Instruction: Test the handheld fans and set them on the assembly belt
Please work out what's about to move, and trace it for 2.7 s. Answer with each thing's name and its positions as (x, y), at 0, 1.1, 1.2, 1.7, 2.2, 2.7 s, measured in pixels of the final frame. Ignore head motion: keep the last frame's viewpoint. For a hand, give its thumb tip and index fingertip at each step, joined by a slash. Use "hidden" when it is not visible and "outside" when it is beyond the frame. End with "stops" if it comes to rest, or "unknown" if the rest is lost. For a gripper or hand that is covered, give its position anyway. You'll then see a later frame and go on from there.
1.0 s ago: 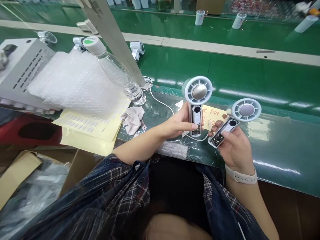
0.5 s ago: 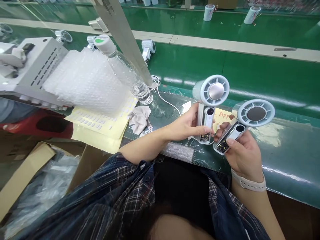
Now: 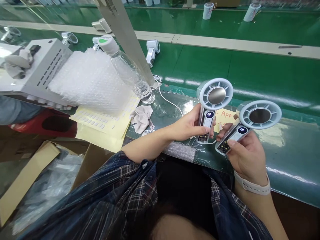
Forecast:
light blue handheld fan: (211, 107) (213, 109) (211, 110) (219, 114) (214, 116) (220, 117)
light blue handheld fan: (247, 125) (243, 128) (243, 127) (248, 125) (244, 131) (256, 131)
left hand: (215, 133)/(211, 113) (218, 128)/(212, 111) (220, 129)/(210, 107) (212, 124)/(210, 113) (216, 132)/(216, 122) (216, 128)/(221, 116)
right hand: (226, 138)/(232, 127) (225, 137)/(226, 128) (231, 133)/(229, 126) (254, 131)/(234, 125) (249, 130)/(230, 133) (265, 133)/(246, 127)

